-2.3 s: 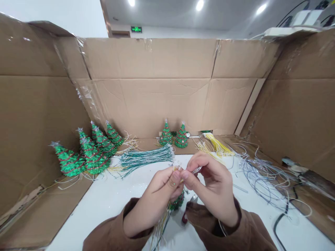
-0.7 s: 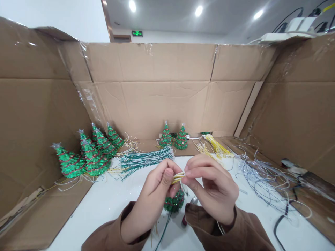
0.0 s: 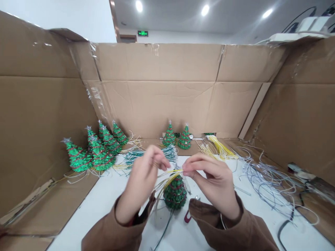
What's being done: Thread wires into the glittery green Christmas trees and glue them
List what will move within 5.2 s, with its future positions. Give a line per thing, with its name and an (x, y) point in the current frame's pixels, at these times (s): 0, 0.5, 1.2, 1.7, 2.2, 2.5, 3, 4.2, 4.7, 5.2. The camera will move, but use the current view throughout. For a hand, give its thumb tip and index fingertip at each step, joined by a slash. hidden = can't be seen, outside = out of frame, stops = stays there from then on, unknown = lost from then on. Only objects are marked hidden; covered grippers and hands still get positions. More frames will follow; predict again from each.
glittery green Christmas tree: (175, 192) (175, 192) (175, 192) (175, 192) (168, 178) (161, 201) (164, 208) (162, 207) (160, 180) (157, 169)
bunch of yellow and white wires: (163, 181) (115, 207) hidden hidden hidden hidden hidden hidden hidden hidden
yellow and white light wire: hidden hidden (148, 192) (222, 137) (218, 145) (203, 155) (190, 160) (230, 187) (154, 128) (154, 176)
right hand: (186, 170)/(183, 174) (146, 176)/(143, 178) (140, 215)/(145, 219) (209, 151)/(207, 156) (211, 146)/(208, 148) (200, 154)/(197, 155) (187, 159)/(185, 162) (185, 179)/(176, 182) (185, 159)/(183, 152) (168, 175)/(162, 171)

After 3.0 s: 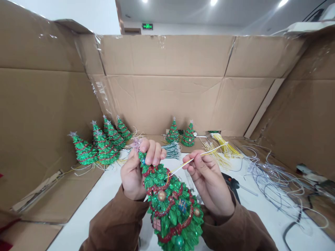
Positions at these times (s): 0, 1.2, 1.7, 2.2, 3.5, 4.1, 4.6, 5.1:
glittery green Christmas tree: (169, 204) (167, 202) (163, 175) (161, 164) (146, 171) (152, 193) (151, 199) (159, 206)
yellow and white light wire: (198, 157) (242, 186) (159, 123) (159, 172) (164, 190) hidden hidden hidden
black hot glue gun: (232, 185) (232, 185) (232, 185) (232, 185) (232, 185) (232, 185) (232, 185) (231, 176)
left hand: (146, 151)/(144, 155) (153, 146)/(156, 154) (151, 138)/(149, 139) (156, 141)/(153, 142) (138, 136)/(138, 135) (142, 137)/(135, 136) (146, 136)/(137, 143) (156, 144)/(148, 149)
right hand: (195, 155)/(192, 158) (192, 176)/(183, 179) (192, 155)/(189, 148) (174, 171)/(167, 167) (176, 204)/(177, 216) (214, 235)/(200, 220) (233, 199)/(242, 204) (226, 178)/(227, 184)

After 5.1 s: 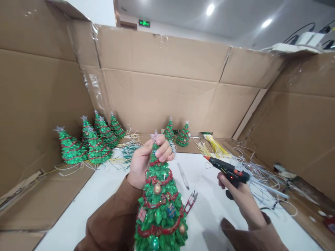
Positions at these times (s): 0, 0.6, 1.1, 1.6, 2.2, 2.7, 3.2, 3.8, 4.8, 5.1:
glittery green Christmas tree: (160, 204) (173, 210) (185, 213) (186, 215) (170, 206) (171, 209) (171, 210) (170, 211) (170, 212) (170, 213)
black hot glue gun: (229, 171) hidden (246, 173) (242, 177) (248, 199) (234, 199) (237, 203) (238, 204) (246, 207) (243, 204)
left hand: (159, 141)/(153, 145) (176, 148)/(179, 154) (184, 153)/(187, 159) (185, 154)/(188, 160) (169, 146)/(173, 148) (171, 148)/(176, 151) (172, 149)/(177, 152) (172, 150)/(177, 152) (176, 150)/(179, 154) (176, 151)/(179, 155)
right hand: (219, 175)/(220, 181) (205, 196)/(208, 186) (197, 182)/(205, 181) (195, 185)/(200, 183) (209, 195)/(217, 206) (208, 201)/(216, 209) (210, 203)/(217, 211) (212, 203)/(218, 211) (216, 204)/(226, 215) (218, 203)/(228, 210)

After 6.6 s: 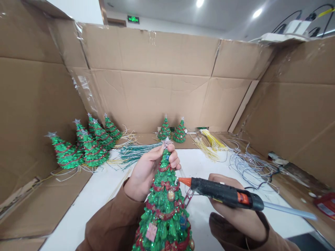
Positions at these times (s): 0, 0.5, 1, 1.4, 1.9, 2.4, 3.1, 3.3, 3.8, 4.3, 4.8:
black hot glue gun: (224, 193) (226, 195) (224, 193) (226, 194) (220, 166) (217, 175) (208, 173) stops
left hand: (169, 150)/(171, 152) (168, 148)/(170, 151) (170, 151)/(171, 153) (171, 151)/(174, 154) (160, 141)/(155, 145) (156, 142)/(148, 147) (166, 144)/(164, 151) (165, 145)/(165, 151) (166, 147)/(168, 151) stops
right hand: (208, 193)/(220, 203) (209, 194)/(219, 205) (209, 193)/(220, 202) (209, 193)/(220, 204) (212, 169)/(214, 174) (213, 180)/(217, 182) (180, 199)/(174, 178) (175, 198)/(171, 181) (179, 196)/(173, 185) (177, 199)/(177, 182) (177, 198)/(177, 186)

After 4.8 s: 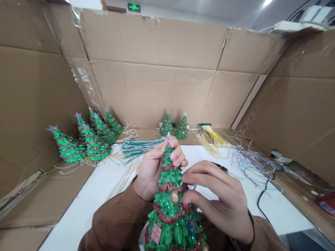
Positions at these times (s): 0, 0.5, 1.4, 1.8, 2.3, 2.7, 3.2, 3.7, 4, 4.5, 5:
left hand: (171, 142)/(173, 148) (170, 143)/(171, 150) (170, 144)/(172, 151) (170, 145)/(171, 154) (169, 146)/(171, 155) (166, 145)/(170, 155) (163, 144)/(167, 155) (165, 145)/(167, 157) (164, 146)/(171, 160) (164, 147)/(173, 162) (167, 146)/(171, 159)
right hand: (183, 196)/(183, 183) (187, 197)/(180, 188) (187, 198)/(178, 192) (186, 205)/(184, 190) (190, 191)/(185, 192) (190, 191)/(181, 195) (188, 192)/(180, 196) (190, 187)/(185, 190) (186, 185)/(183, 188) (187, 184)/(188, 190) (206, 176)/(203, 189)

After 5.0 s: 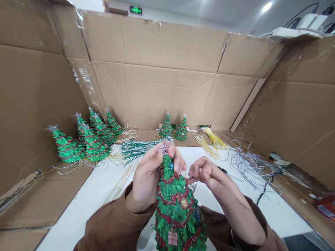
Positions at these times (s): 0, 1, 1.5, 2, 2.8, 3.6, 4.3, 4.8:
glittery green Christmas tree: (177, 208) (177, 207) (178, 206) (179, 206) (141, 195) (158, 202) (161, 191) (164, 194)
white stick tool: hidden hidden hidden hidden (183, 168) (214, 146) (212, 147) (204, 147)
left hand: (168, 147)/(172, 160) (169, 152)/(179, 168) (165, 152)/(178, 168) (168, 155)/(182, 171) (126, 133)/(115, 138) (152, 138)/(147, 147) (155, 138)/(150, 149) (159, 138)/(160, 146)
right hand: (206, 177)/(204, 190) (189, 183)/(191, 190) (189, 183)/(190, 189) (190, 185)/(192, 189) (192, 168)/(195, 176) (187, 166)/(184, 165) (182, 168)/(179, 168) (183, 164)/(177, 170)

